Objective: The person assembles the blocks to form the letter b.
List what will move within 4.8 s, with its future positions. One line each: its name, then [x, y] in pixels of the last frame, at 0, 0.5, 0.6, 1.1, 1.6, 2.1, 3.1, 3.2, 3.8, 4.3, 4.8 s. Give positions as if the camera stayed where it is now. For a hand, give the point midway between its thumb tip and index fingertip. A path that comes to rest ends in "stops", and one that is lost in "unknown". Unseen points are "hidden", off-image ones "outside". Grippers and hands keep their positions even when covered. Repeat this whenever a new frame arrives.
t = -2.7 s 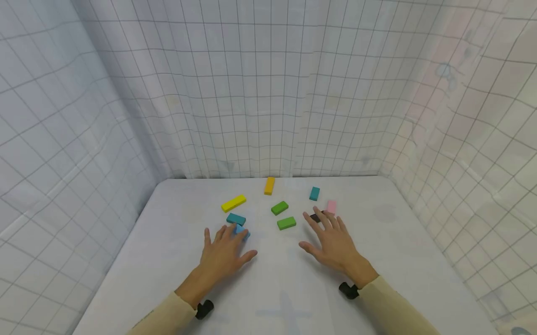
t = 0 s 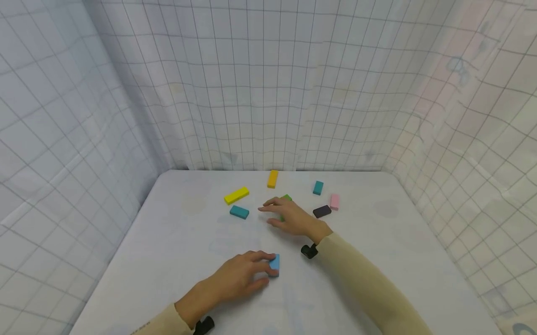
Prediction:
teal block: [239, 212] [239, 212] [239, 212] [238, 212] [242, 213] [249, 213] [266, 222] [267, 222] [268, 224] [268, 225] [272, 229]
right hand: [255, 216] [242, 215] [242, 215] [242, 217] [246, 218] [250, 221] [262, 226] [262, 226] [263, 230] [262, 229] [265, 235]

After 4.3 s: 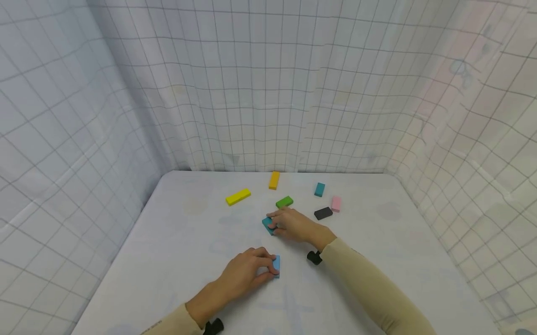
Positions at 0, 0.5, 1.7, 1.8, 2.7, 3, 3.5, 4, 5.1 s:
teal block: [269, 226] [272, 230] [274, 241] [274, 242] stops
right hand: [263, 230] [266, 236] [266, 246] [266, 247] [265, 251] [266, 250] [266, 249] [267, 247] [261, 230]

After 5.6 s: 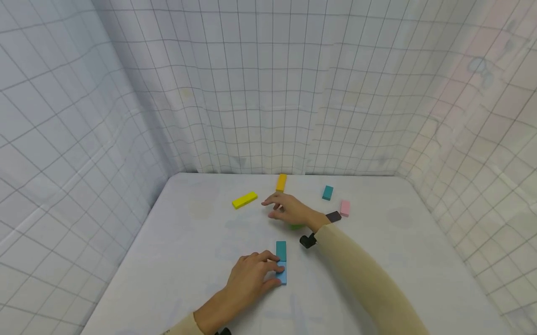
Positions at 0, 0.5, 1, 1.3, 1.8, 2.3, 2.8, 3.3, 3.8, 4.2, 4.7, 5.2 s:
long yellow block: [245, 200] [245, 200] [245, 201] [247, 202] [252, 207] [258, 214] [261, 219] [266, 219] [277, 221] [280, 223] [280, 228] [280, 229]
right hand: [257, 209] [246, 205] [243, 207] [243, 207] [247, 211] [247, 214] [248, 221] [252, 220] [262, 221] [265, 223] [267, 226] [268, 229]

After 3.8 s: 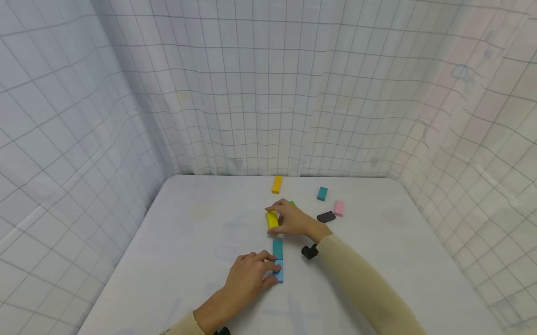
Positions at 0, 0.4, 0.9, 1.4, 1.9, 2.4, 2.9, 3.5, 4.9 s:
right hand: [258, 221] [261, 222] [263, 225] [264, 228] [265, 229] [265, 231] [265, 229] [265, 224] [267, 198]

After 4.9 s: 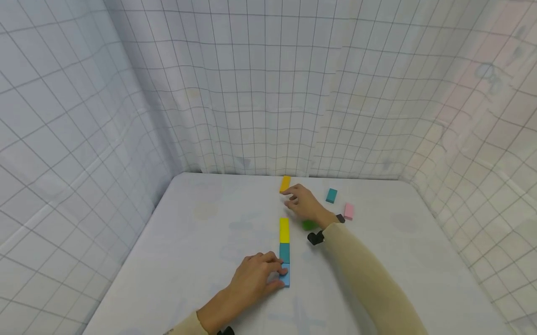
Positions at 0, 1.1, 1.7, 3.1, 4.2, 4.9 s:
orange block: [285, 184] [285, 188] [286, 195] [285, 207] stops
right hand: [275, 198] [276, 196] [276, 204] [273, 209] stops

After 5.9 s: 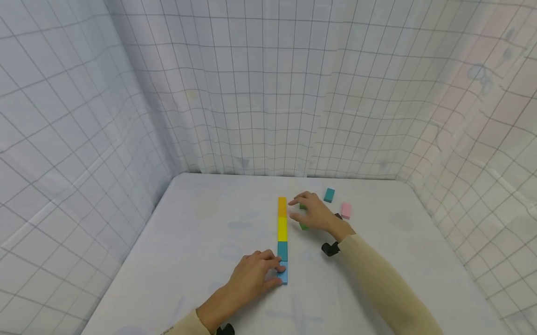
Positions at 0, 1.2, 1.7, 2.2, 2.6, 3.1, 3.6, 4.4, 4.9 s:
right hand: [281, 211] [294, 224] [295, 225] [295, 225] [293, 225] [288, 229] [286, 229] stops

